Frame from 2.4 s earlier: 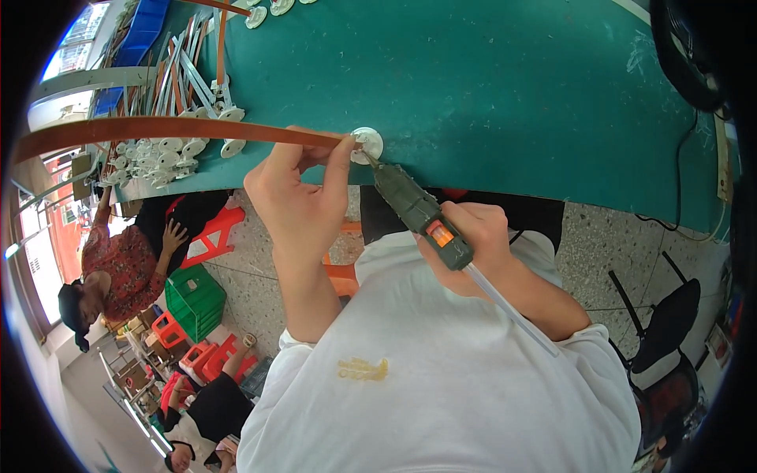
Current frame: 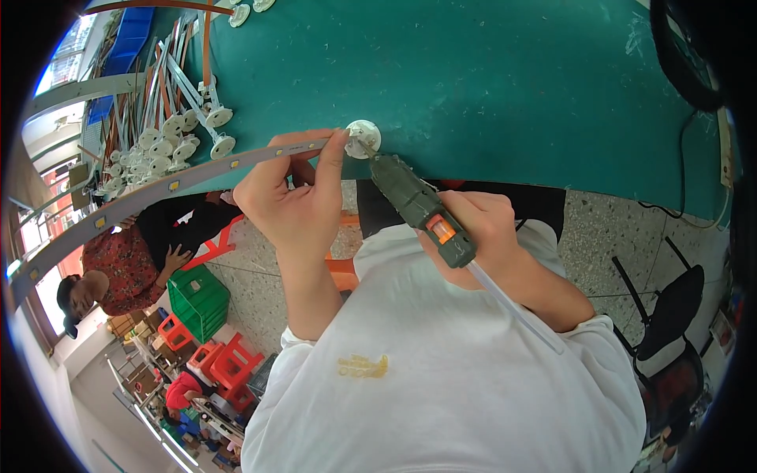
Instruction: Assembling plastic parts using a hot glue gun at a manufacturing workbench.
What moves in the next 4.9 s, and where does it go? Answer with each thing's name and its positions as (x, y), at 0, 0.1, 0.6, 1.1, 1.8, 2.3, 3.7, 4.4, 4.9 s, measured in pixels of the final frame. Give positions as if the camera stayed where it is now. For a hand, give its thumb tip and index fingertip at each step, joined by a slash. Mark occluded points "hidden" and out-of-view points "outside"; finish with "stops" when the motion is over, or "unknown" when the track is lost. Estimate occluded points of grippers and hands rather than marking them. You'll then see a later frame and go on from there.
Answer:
dark green hot glue gun: (420, 207) (420, 206) (425, 201) (413, 211) (421, 204) (415, 211) (626, 102) (623, 95) (623, 94)
LED strip with round white base: (183, 182) (185, 187) (180, 181) (180, 188) (183, 194) (185, 197) hidden hidden hidden
right hand: (428, 238)/(433, 217) (429, 235)/(434, 216) (427, 226)/(433, 214) (432, 229)/(428, 204) (434, 228)/(434, 209) (428, 231)/(432, 210) (606, 125)/(603, 100) (602, 116)/(599, 97) (602, 114)/(597, 96)

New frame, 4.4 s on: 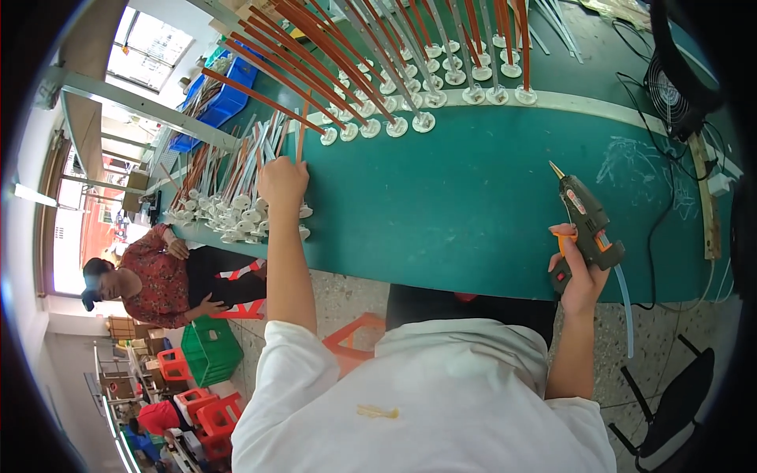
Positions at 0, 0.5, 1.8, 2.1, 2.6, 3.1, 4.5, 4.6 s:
dark green hot glue gun: (587, 220) (585, 219) (601, 215) (596, 213) (585, 217) (583, 219) (428, 321) (429, 319)
LED strip with round white base: hidden (248, 136) (205, 222) hidden hidden hidden hidden hidden
LED strip with round white base: hidden (297, 163) (297, 163) (297, 163) (297, 163) (301, 161) (282, 274) (282, 274)
left hand: (300, 162)/(289, 165) (263, 162)/(260, 164) (211, 219)/(207, 217) (196, 218)/(190, 216) (286, 170)/(271, 178) (301, 173)/(293, 177) (370, 262)/(355, 260) (370, 262)/(356, 260)
right hand: (569, 241)/(568, 225) (567, 239)/(565, 226) (589, 230)/(593, 211) (584, 231)/(585, 214) (570, 233)/(568, 221) (567, 238)/(567, 218) (432, 334)/(428, 316) (433, 333)/(429, 314)

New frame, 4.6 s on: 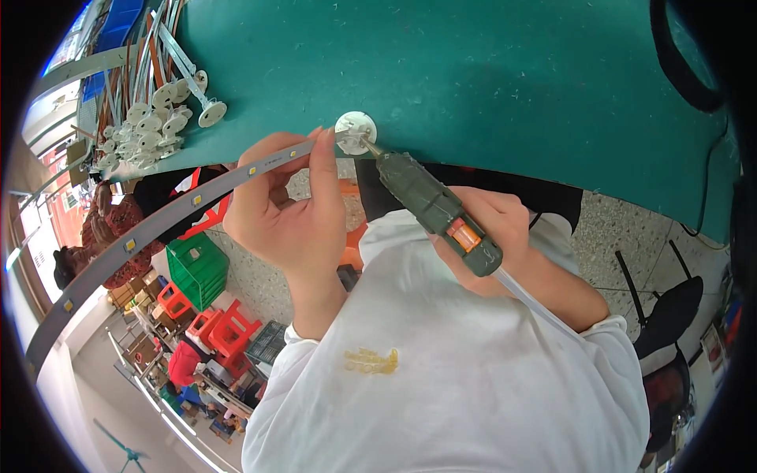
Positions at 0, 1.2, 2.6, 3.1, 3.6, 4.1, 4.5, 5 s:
dark green hot glue gun: (435, 209) (426, 203) (421, 199) (434, 206) (429, 198) stops
LED strip with round white base: (175, 210) (178, 208) (155, 218) (185, 184) (162, 180) (171, 192) (166, 197) (164, 194)
left hand: (324, 133)/(298, 136) (322, 133)/(303, 133) (315, 142)/(316, 121) (325, 138)/(319, 127) (325, 126)/(313, 128) (329, 126)/(319, 133) (324, 121)/(318, 127) (328, 119)/(320, 126)
right hand: (442, 230)/(435, 204) (438, 228)/(444, 215) (428, 223)/(438, 213) (434, 231)/(436, 209) (432, 220)/(447, 216) stops

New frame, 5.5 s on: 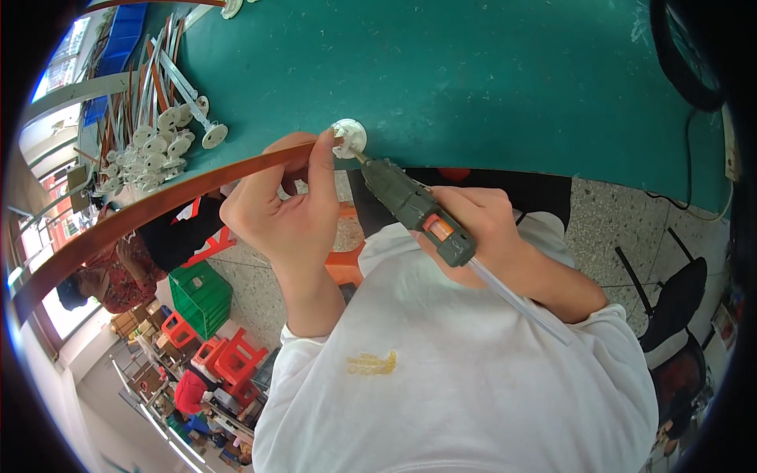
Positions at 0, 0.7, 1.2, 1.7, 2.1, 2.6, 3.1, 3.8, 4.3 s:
dark green hot glue gun: (415, 208) (645, 92) (631, 90) (635, 97) (646, 93) (646, 87) (633, 85) (612, 82) (587, 95)
left hand: (319, 135)/(316, 141) outside outside outside outside (612, 414)/(632, 405) (450, 15)/outside (343, 34)/(337, 53) (302, 133)/(310, 164)
right hand: (423, 232)/(419, 203) (620, 124)/(612, 90) (614, 119)/(608, 94) (617, 122)/(615, 88) (627, 117)/(625, 91) (630, 114)/(628, 87) (615, 110)/(614, 84) (592, 115)/(591, 88) (569, 125)/(575, 96)

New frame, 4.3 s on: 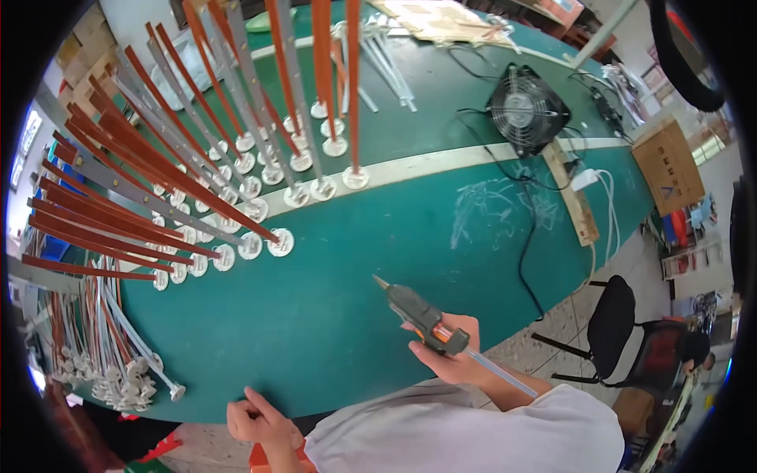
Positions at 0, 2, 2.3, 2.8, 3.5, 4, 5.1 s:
dark green hot glue gun: (422, 318) (397, 308) (404, 309) (441, 296) (425, 299) (418, 297) (419, 304)
left hand: (243, 390)/(254, 409) (230, 343)/(222, 355) (236, 351)/(230, 363) (242, 357)/(238, 368) (144, 340)/(140, 345) (142, 319)/(135, 310) (178, 327)/(174, 331)
right hand: (414, 346)/(412, 326) (393, 337)/(403, 322) (399, 337)/(403, 319) (431, 323)/(424, 308) (418, 324)/(413, 314) (411, 322)/(410, 314) (411, 327)/(411, 318)

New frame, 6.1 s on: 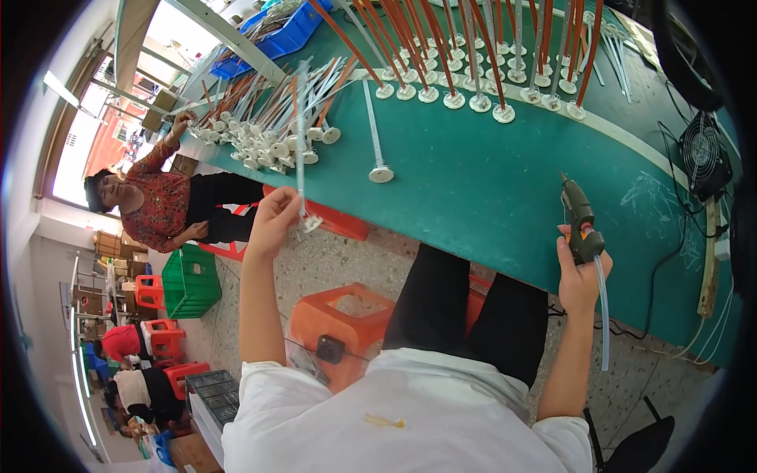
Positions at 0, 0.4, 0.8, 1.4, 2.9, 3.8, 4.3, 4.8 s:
LED strip with round white base: (300, 148) (220, 176) (194, 212) (197, 219) (210, 222) stops
LED strip with round white base: (373, 128) (373, 128) (373, 128) (373, 128) (373, 128) (340, 185) (316, 211) (347, 90)
left hand: (298, 197)/(300, 202) (246, 195)/(249, 195) (225, 219)/(227, 222) (225, 229)/(228, 231) (290, 185)/(287, 187) (355, 230)/(353, 244) (363, 261)/(369, 269) (372, 146)/(368, 143)
right hand: (564, 237)/(565, 228) (565, 236)/(566, 228) (569, 235)/(568, 228) (571, 233)/(568, 226) (577, 227)/(574, 224) (573, 231)/(571, 226) stops

